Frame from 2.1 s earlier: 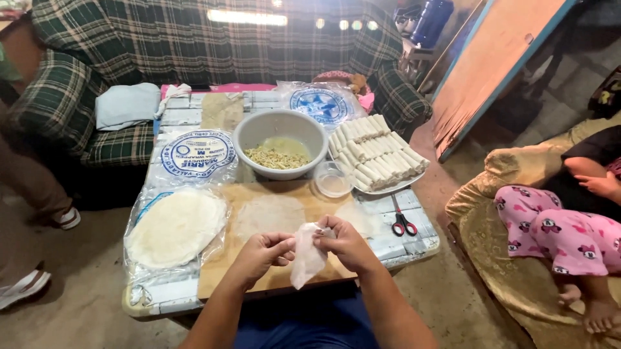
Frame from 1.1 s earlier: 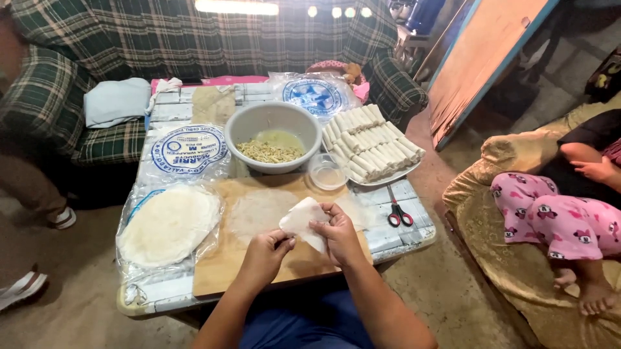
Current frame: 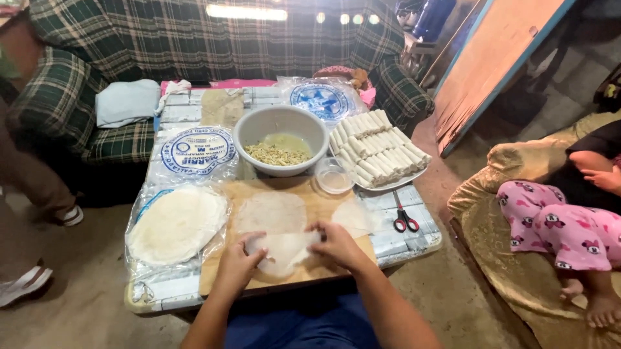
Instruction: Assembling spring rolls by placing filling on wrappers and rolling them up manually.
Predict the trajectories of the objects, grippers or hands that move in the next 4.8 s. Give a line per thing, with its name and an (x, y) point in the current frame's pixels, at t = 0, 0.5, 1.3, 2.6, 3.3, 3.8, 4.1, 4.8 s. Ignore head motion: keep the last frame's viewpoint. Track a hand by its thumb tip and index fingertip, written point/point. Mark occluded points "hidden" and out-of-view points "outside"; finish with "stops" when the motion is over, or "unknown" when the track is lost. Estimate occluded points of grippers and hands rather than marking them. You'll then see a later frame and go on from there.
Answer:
left hand: (264, 251)/(265, 236) (255, 247)/(249, 224) (258, 235)/(258, 223) (257, 230)/(259, 224) (256, 230)/(258, 222) (257, 230)/(257, 222) (254, 227)/(256, 219) (240, 223)/(246, 213)
right hand: (311, 249)/(306, 233) (312, 240)/(310, 211) (283, 164)/(274, 158) (268, 164)/(259, 170) (265, 161)/(263, 154) (286, 165)/(281, 159) (284, 151)/(279, 147) (291, 168)/(289, 156)

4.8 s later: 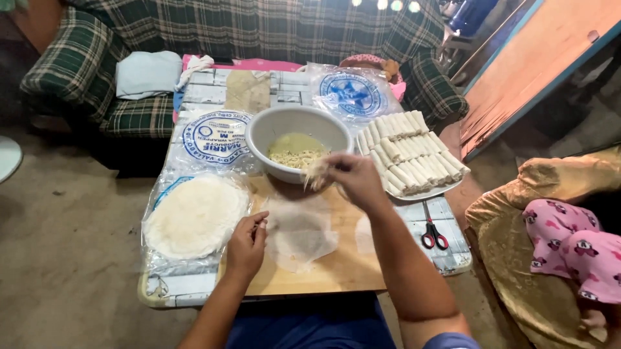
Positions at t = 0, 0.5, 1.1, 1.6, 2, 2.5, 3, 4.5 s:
handful of shredded vegetable filling: (317, 175) (301, 235) (295, 236) (305, 236) (308, 235) (306, 238) (317, 246) (317, 246)
left hand: (261, 225)/(268, 214) (296, 247)/(293, 233) (292, 251)/(289, 220) (295, 255)/(294, 224) (295, 248)/(292, 234) (299, 250)/(298, 232) (269, 232)/(269, 227) (263, 222)/(255, 224)
right hand: (323, 173)/(322, 160) (308, 237)/(305, 228) (300, 247)/(296, 230) (311, 242)/(308, 226) (307, 244)/(310, 227) (304, 243)/(309, 234) (326, 226)/(320, 220) (316, 222)/(316, 219)

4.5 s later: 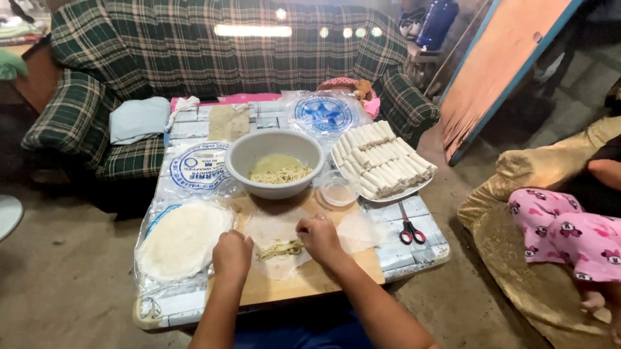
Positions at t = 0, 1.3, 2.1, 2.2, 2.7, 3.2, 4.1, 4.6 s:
round spring roll wrapper: (278, 233) (284, 230) (293, 246) (291, 247) (290, 243) (285, 241) (289, 228) (285, 251)
left hand: (247, 239)/(241, 243) (271, 242)/(259, 208) (284, 236)/(290, 232) (283, 225)/(285, 222) (284, 232)/(273, 215) (265, 239)/(280, 230) (283, 236)/(286, 231) (289, 274)/(285, 250)
right hand: (299, 234)/(299, 231) (306, 223)/(315, 217) (298, 226)/(298, 217) (292, 229)/(291, 216) (304, 223)/(300, 220) (296, 254)/(291, 242) (295, 234)/(292, 226) (301, 261)/(295, 259)

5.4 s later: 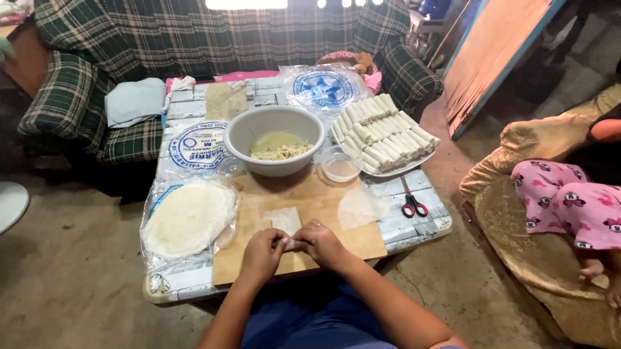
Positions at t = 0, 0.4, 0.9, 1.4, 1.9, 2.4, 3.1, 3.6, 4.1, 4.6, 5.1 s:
left hand: (287, 241)/(284, 239) (292, 249)/(288, 241) (286, 236)/(287, 234) (287, 239)/(284, 231) (288, 239)/(285, 232) (289, 239)/(285, 233) (286, 238)/(286, 236) (287, 239)/(286, 233) (285, 237)/(284, 229) (282, 226)/(282, 225) (287, 233)/(286, 223)
right hand: (293, 244)/(293, 240) (291, 236)/(290, 235) (288, 238)/(291, 233) (288, 231)/(288, 229) (324, 174)/(333, 167) (290, 215)/(280, 204) (266, 214)/(265, 205) (268, 213)/(271, 206) (296, 227)/(295, 226) (287, 231)/(289, 226) (288, 222)/(288, 220)

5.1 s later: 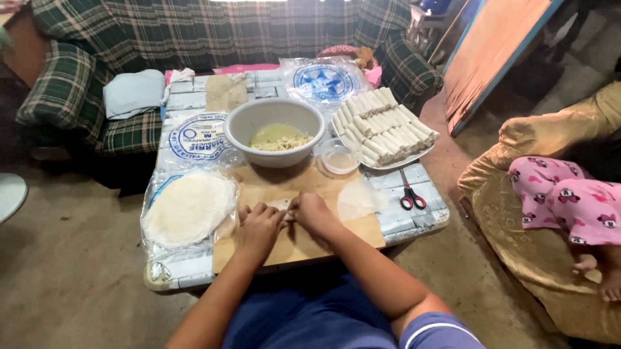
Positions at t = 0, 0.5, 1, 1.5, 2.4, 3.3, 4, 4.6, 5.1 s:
round spring roll wrapper: (285, 213) (284, 209) (284, 208) (284, 206) (280, 197) (272, 202) (285, 216) (310, 236) (313, 242)
left hand: (287, 224)/(286, 214) (280, 213)/(279, 209) (281, 216)/(278, 207) (280, 209)/(277, 203) (281, 207)/(275, 190) (278, 203)/(283, 200) (276, 206)/(292, 201) (304, 218)/(333, 222) (312, 236)/(325, 238)
right hand: (288, 213)/(289, 212) (287, 212)/(286, 209) (291, 208)/(290, 209) (291, 205)/(293, 205) (286, 203)/(284, 183) (289, 221)/(288, 208) (327, 165)/(325, 161) (321, 246)/(302, 236) (321, 225)/(321, 194)

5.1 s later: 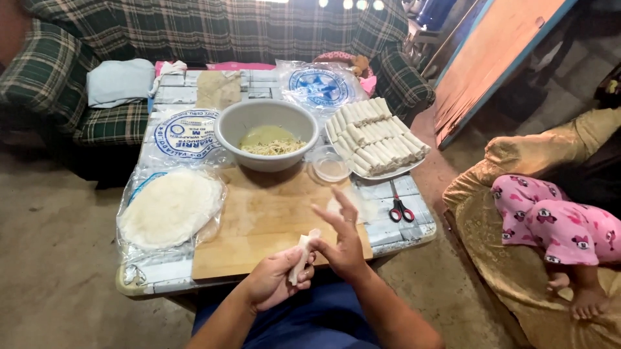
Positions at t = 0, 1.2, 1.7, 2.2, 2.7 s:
round spring roll wrapper: (302, 257) (302, 265) (300, 254) (288, 239) (293, 240)
left hand: (301, 250)/(314, 253) (301, 248)/(314, 267) (293, 235)/(321, 237) (277, 227)/(285, 219) (295, 241)/(288, 235)
right hand: (311, 241)/(313, 208) (332, 269)/(314, 258) (326, 250)/(320, 208) (307, 281)/(301, 258) (307, 250)/(308, 241)

